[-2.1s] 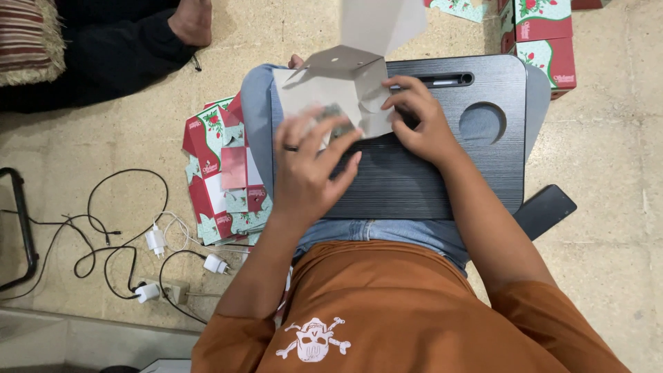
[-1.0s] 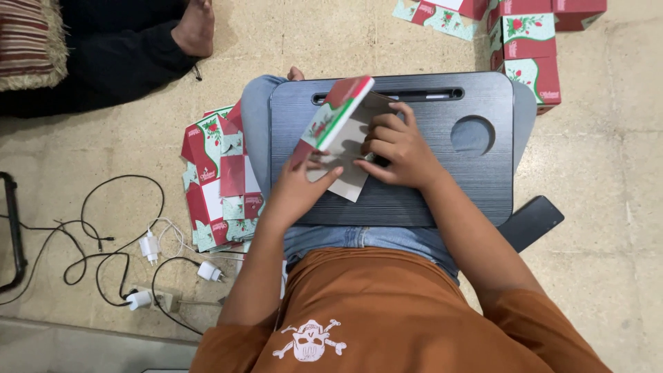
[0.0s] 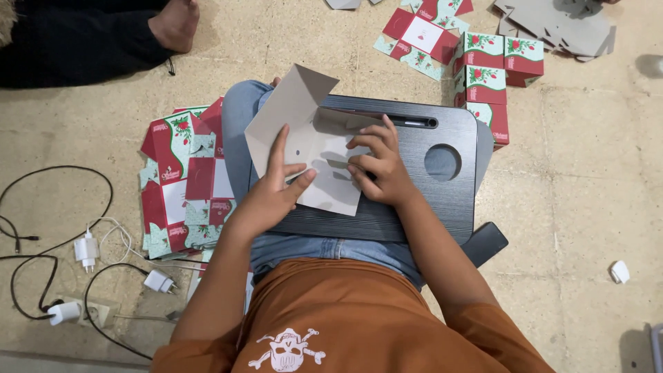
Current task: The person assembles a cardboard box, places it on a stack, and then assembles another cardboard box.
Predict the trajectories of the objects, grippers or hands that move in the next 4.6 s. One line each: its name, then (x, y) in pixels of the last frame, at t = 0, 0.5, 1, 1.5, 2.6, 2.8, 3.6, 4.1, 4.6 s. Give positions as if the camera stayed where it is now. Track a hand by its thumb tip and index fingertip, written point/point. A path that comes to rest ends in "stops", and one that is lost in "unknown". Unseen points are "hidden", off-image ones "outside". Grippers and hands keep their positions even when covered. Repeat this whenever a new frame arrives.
red and green floral cardboard box: (316, 150) (332, 148) (327, 133) (317, 141) (318, 131) (320, 128) (322, 121) (317, 115) (326, 118)
left hand: (312, 169)/(282, 126) (329, 205)/(328, 204) (331, 190)/(288, 131) (283, 190)/(263, 158) (326, 187)/(335, 174) (325, 180)/(336, 172) (326, 161)/(332, 159) (327, 158)/(334, 152) (334, 153)/(341, 138)
right hand: (348, 166)/(350, 167) (361, 155)/(360, 156) (365, 146)/(368, 153) (367, 143)/(370, 151) (379, 143)/(376, 148) (386, 142)/(382, 151) (394, 151)/(384, 157) (383, 150)/(375, 154) (376, 139)/(381, 140)

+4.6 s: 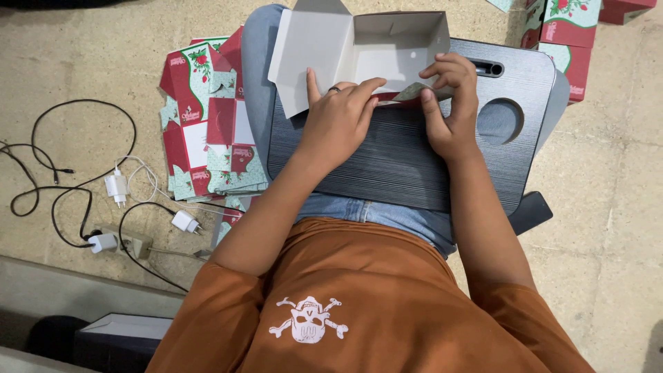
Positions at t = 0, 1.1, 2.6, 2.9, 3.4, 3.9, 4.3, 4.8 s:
red and green floral cardboard box: (368, 56) (364, 83) (371, 69) (372, 63) (376, 66) (395, 85) (392, 100) (395, 100)
left hand: (372, 101)/(383, 83) (357, 186)/(378, 139) (369, 108)/(394, 84) (369, 107)/(389, 92) (386, 119)/(400, 114) (358, 118)/(363, 132) (326, 77)/(327, 59) (374, 66)/(385, 66)
right hand: (429, 88)/(434, 89) (421, 101)/(428, 114) (404, 92)/(413, 111) (408, 87)/(417, 107) (418, 92)/(421, 104) (473, 54)/(453, 36) (424, 79)/(426, 72) (427, 73)/(425, 66)

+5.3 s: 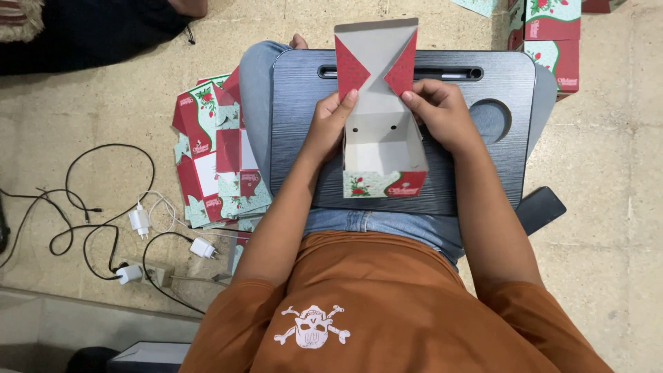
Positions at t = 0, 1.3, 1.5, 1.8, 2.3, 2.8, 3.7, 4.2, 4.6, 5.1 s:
red and green floral cardboard box: (380, 119) (380, 141) (390, 149) (404, 142) (403, 146) (401, 145) (390, 150) stops
left hand: (355, 85)/(361, 103) (368, 64)/(375, 47) (370, 65)/(370, 70) (372, 76)/(374, 55) (393, 88)/(386, 92) (389, 86)/(384, 92) (389, 86)/(384, 91) (388, 86)/(374, 73) (394, 93)/(391, 92) (387, 85)/(387, 93)
right hand: (401, 95)/(401, 99) (421, 77)/(416, 76) (420, 81)/(414, 79) (413, 74)/(412, 65) (402, 84)/(415, 98) (406, 79)/(410, 94) (393, 88)/(401, 103) (404, 81)/(403, 100) (398, 88)/(399, 103) (392, 89)/(397, 95)

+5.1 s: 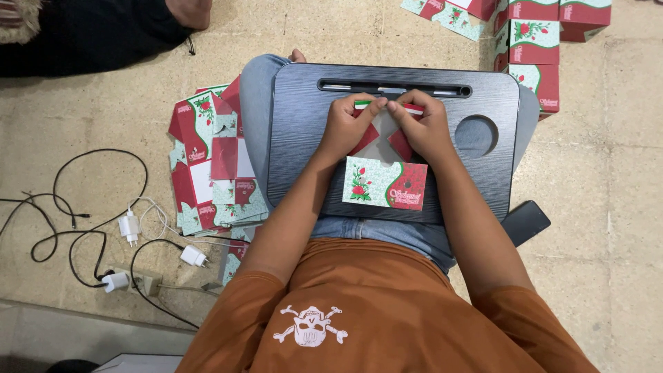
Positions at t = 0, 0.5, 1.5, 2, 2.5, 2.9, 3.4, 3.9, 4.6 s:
red and green floral cardboard box: (385, 159) (387, 156) (400, 156) (386, 155) (392, 157) (403, 147) (400, 136) (403, 112) (395, 112)
left hand: (384, 99)/(383, 107) (356, 85)/(376, 101) (374, 93)/(377, 114) (351, 86)/(359, 113) (357, 86)/(363, 113) (382, 97)/(373, 119) (380, 100)/(376, 116) (377, 95)/(376, 107) (379, 100)/(370, 71)
right hand: (388, 103)/(393, 110) (417, 88)/(403, 102) (429, 82)/(420, 105) (420, 86)/(409, 101) (429, 82)/(422, 112) (450, 76)/(435, 105) (449, 73)/(439, 97) (443, 75)/(438, 95) (407, 99)/(410, 101)

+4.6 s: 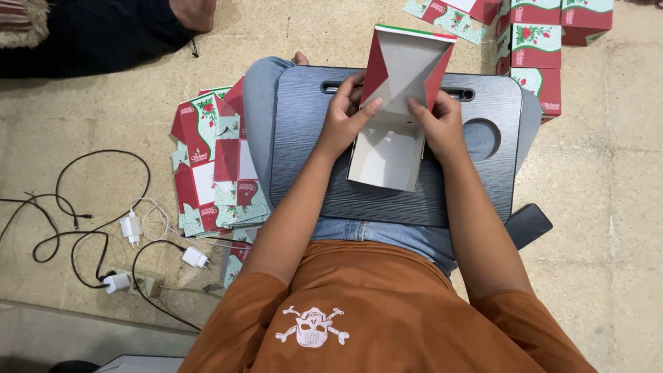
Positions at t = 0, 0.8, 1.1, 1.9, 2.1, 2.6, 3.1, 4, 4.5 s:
red and green floral cardboard box: (397, 114) (386, 146) (386, 149) (385, 143) (389, 138) (398, 123) (436, 88) (404, 95) (385, 106)
left hand: (381, 102)/(372, 73) (377, 103)/(384, 86) (380, 105)/(383, 82) (376, 96)/(384, 83) (373, 94)/(378, 77) (362, 89)/(379, 74) (378, 142)/(364, 69) (365, 116)/(346, 63) (349, 104)/(365, 71)
right hand: (409, 101)/(412, 104) (514, 91)/(458, 55) (505, 93)/(442, 103) (473, 92)/(448, 79) (468, 102)/(449, 60) (404, 112)/(422, 84) (467, 85)/(489, 67) (444, 106)/(434, 77) (426, 120)/(411, 85)

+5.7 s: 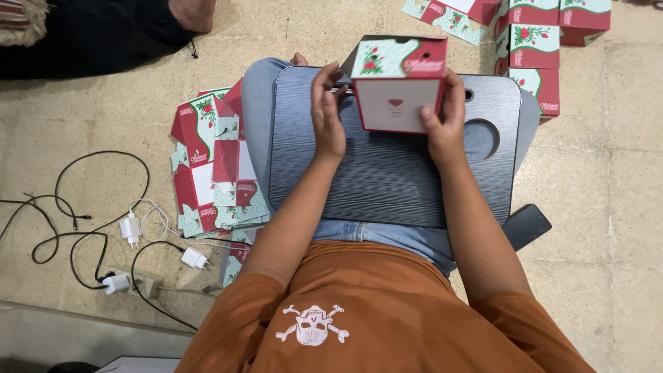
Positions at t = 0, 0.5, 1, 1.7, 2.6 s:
red and green floral cardboard box: (399, 83) (408, 68) (394, 81) (363, 93) (400, 117)
left hand: (327, 93)/(335, 66) (397, 132)/(351, 64) (364, 99)/(339, 57) (398, 135)/(346, 94) (401, 166)/(391, 109)
right hand: (426, 108)/(440, 70) (439, 94)/(421, 75) (437, 110)/(442, 64) (401, 150)/(426, 92) (444, 121)/(418, 108)

